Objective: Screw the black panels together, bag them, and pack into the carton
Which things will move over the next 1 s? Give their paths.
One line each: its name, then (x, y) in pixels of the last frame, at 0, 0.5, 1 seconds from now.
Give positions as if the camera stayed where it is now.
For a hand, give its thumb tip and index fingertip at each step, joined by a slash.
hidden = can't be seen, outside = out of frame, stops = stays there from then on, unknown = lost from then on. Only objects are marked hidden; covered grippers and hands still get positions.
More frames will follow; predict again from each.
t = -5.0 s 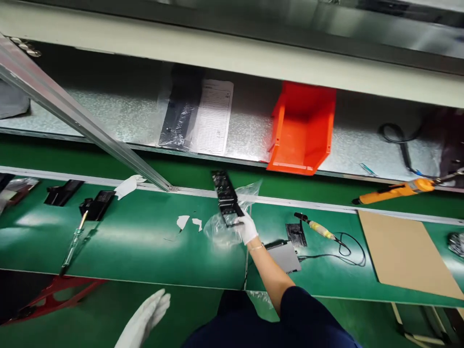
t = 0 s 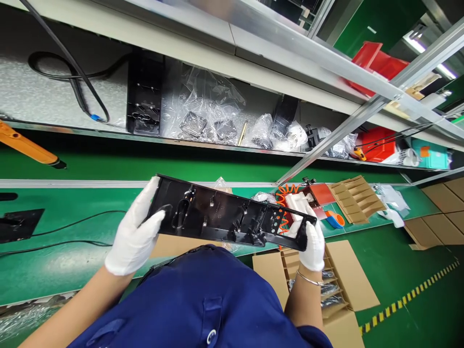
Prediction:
left hand: (167, 209)/(152, 181) (157, 212)/(155, 184) (142, 220)/(154, 188)

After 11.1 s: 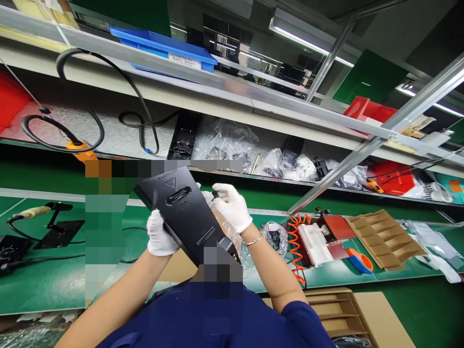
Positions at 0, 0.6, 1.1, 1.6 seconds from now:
left hand: (157, 207)/(189, 187) (160, 204)/(185, 191) (167, 205)/(181, 202) (168, 200)/(185, 194)
right hand: (217, 200)/(213, 189) (218, 188)/(217, 188) (193, 192)/(192, 197) (190, 190)/(192, 177)

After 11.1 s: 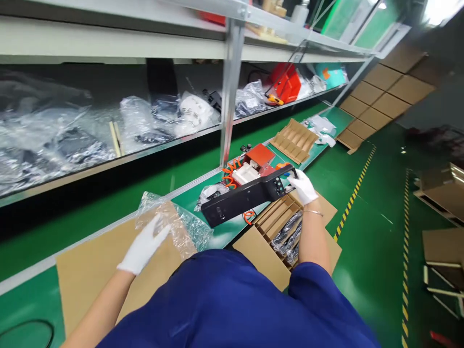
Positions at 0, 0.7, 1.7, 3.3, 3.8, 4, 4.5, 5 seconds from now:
long black plastic panel: (246, 196) outside (63, 138) (85, 166) outside outside (30, 202) (50, 204)
clear plastic bag: (176, 223) (162, 259) (162, 259) (162, 259) (162, 259) (162, 259) (162, 259) hidden
left hand: (173, 226)/(168, 214) (27, 219)/(38, 222) (134, 209)/(73, 181) unknown
right hand: (287, 180)/(286, 173) (117, 236)/(129, 196) (135, 201)/(143, 198) (138, 213)/(149, 212) (137, 271)/(123, 253) (140, 267)/(134, 255) (107, 276)/(146, 267) (115, 250)/(162, 247)

